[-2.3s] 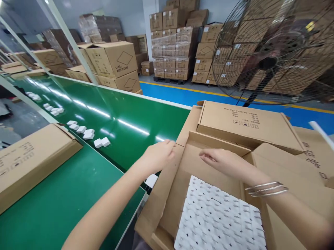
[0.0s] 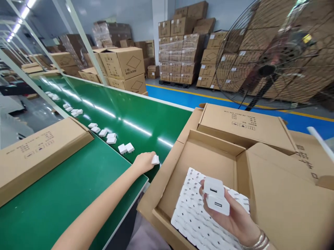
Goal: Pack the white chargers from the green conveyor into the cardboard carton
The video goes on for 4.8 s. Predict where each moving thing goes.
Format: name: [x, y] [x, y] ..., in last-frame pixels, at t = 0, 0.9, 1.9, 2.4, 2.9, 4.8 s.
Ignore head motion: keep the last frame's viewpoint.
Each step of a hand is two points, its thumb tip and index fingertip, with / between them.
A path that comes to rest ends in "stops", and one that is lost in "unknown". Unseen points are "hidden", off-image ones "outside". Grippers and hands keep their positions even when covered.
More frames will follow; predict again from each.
pair of white chargers: [216, 196] [220, 211] [232, 167] [234, 180] [232, 185] hidden
three white chargers: [155, 160] [187, 209] [222, 180] [219, 178] [215, 178] hidden
left hand: [152, 165]/[155, 161] [195, 226]/[191, 200] [202, 176]/[219, 173] [213, 182]/[219, 179] [214, 162]/[212, 158] [131, 157]/[138, 162]
right hand: [220, 189]/[205, 190] [220, 201]/[201, 199] [232, 174]/[229, 166] [230, 185]/[229, 182] [235, 179]/[231, 188] [151, 164]/[151, 163]

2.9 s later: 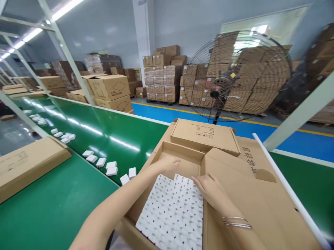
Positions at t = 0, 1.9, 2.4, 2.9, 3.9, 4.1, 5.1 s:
white charger: hidden [108, 174] [116, 187] [116, 195] [166, 175] [165, 173] hidden
pair of white chargers: hidden [129, 174] [135, 185] [145, 205] [171, 174] [171, 174] hidden
pair of white chargers: hidden [114, 172] [114, 172] [114, 172] [114, 172] [114, 172] [125, 165]
left hand: [178, 166]/[179, 164] [105, 167]/[111, 171] [112, 178]/[120, 183] [111, 186]/[123, 191] [167, 171]/[169, 172] unknown
right hand: [194, 179]/[194, 188] [128, 176]/[129, 174] unknown

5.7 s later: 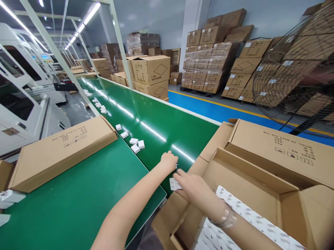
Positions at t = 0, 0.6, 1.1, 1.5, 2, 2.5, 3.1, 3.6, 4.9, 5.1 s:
pair of white chargers: [176, 172] [202, 194] [208, 216] [211, 222] [210, 223] [208, 223] [259, 196] [260, 209] hidden hidden
pair of white chargers: [175, 183] [242, 211] [246, 232] [245, 233] [241, 233] [237, 230] [288, 217] [282, 225] hidden hidden
pair of white chargers: hidden [171, 169] [171, 169] [171, 169] [171, 169] [171, 169] [171, 169] [171, 169] [169, 179] [162, 167]
left hand: [178, 167]/[177, 163] [204, 182]/[201, 185] [202, 194]/[213, 203] [203, 197]/[213, 206] [202, 197]/[215, 209] [204, 199]/[217, 211] [271, 211]/[264, 196] [196, 184]/[201, 183] [162, 186]/[168, 177] [156, 174]/[156, 169]
right hand: [178, 189]/[175, 185] [245, 204]/[231, 201] [250, 217]/[225, 215] [245, 218]/[225, 217] [244, 221]/[221, 220] [238, 218]/[213, 216] [277, 218]/[276, 213] [262, 204]/[257, 201] [172, 176]/[177, 174] [173, 174]/[178, 173]

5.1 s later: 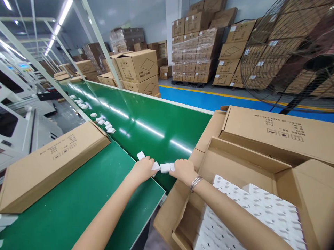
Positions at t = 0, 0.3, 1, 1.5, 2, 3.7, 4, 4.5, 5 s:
pair of white chargers: [156, 167] [154, 166] [178, 172] [204, 177] [211, 193] [224, 176] [222, 174] hidden hidden
pair of white chargers: [168, 167] [176, 159] [190, 154] [237, 196] [239, 201] [239, 181] [236, 179] hidden hidden
white charger: [141, 156] [141, 156] [141, 156] [141, 156] [141, 156] [141, 156] [173, 175] [171, 172] [184, 192]
white charger: hidden hidden hidden hidden [135, 149] [135, 149] [135, 149] [138, 152] [165, 190]
left hand: [154, 173]/[153, 168] [151, 168]/[152, 166] [168, 184]/[167, 177] [200, 164]/[199, 160] [205, 174]/[216, 182] [220, 167]/[226, 168] [170, 175]/[173, 170] [144, 154]/[142, 151] [171, 193]/[174, 181]
right hand: [171, 170]/[176, 168] [180, 163]/[177, 160] [184, 157]/[189, 156] [238, 186]/[221, 186] [243, 190]/[223, 191] [238, 181]/[241, 193] [243, 179]/[238, 182] [167, 174]/[174, 178] [185, 198]/[176, 182]

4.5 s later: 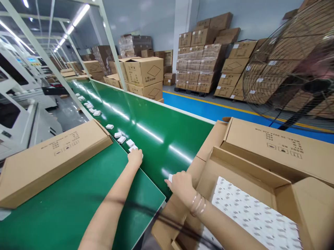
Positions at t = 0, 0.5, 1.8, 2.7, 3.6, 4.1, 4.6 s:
white charger: [171, 178] [182, 194] [193, 239] hidden [192, 246] stops
white charger: [140, 155] [172, 195] [189, 233] hidden [184, 236] stops
pair of white chargers: hidden [134, 149] [134, 149] [134, 149] [166, 179] [210, 222] hidden
pair of white chargers: hidden [135, 152] [135, 152] [135, 152] [140, 158] [147, 163] [152, 162]
left hand: [145, 157]/[143, 154] [173, 199]/[177, 188] [185, 248]/[197, 223] outside/[199, 242] [145, 168]/[147, 166] [152, 169]/[152, 166] [146, 167]/[151, 163]
right hand: [167, 180]/[174, 184] [186, 206]/[178, 189] [196, 249]/[188, 208] [195, 190]/[189, 189] [148, 167]/[151, 164] [222, 207]/[210, 209] unknown

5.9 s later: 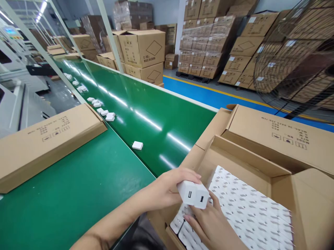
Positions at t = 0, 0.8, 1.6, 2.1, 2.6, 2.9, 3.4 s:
pair of white chargers: [194, 194] [207, 218] [212, 204] [204, 202] [197, 201] [193, 200] [193, 198]
white charger: [137, 145] [137, 145] [137, 145] [137, 145] [137, 145] [151, 156] [172, 172]
left hand: [193, 198]/[202, 186] [207, 226]/[219, 211] [204, 211]/[215, 200] [195, 210]/[200, 208] unknown

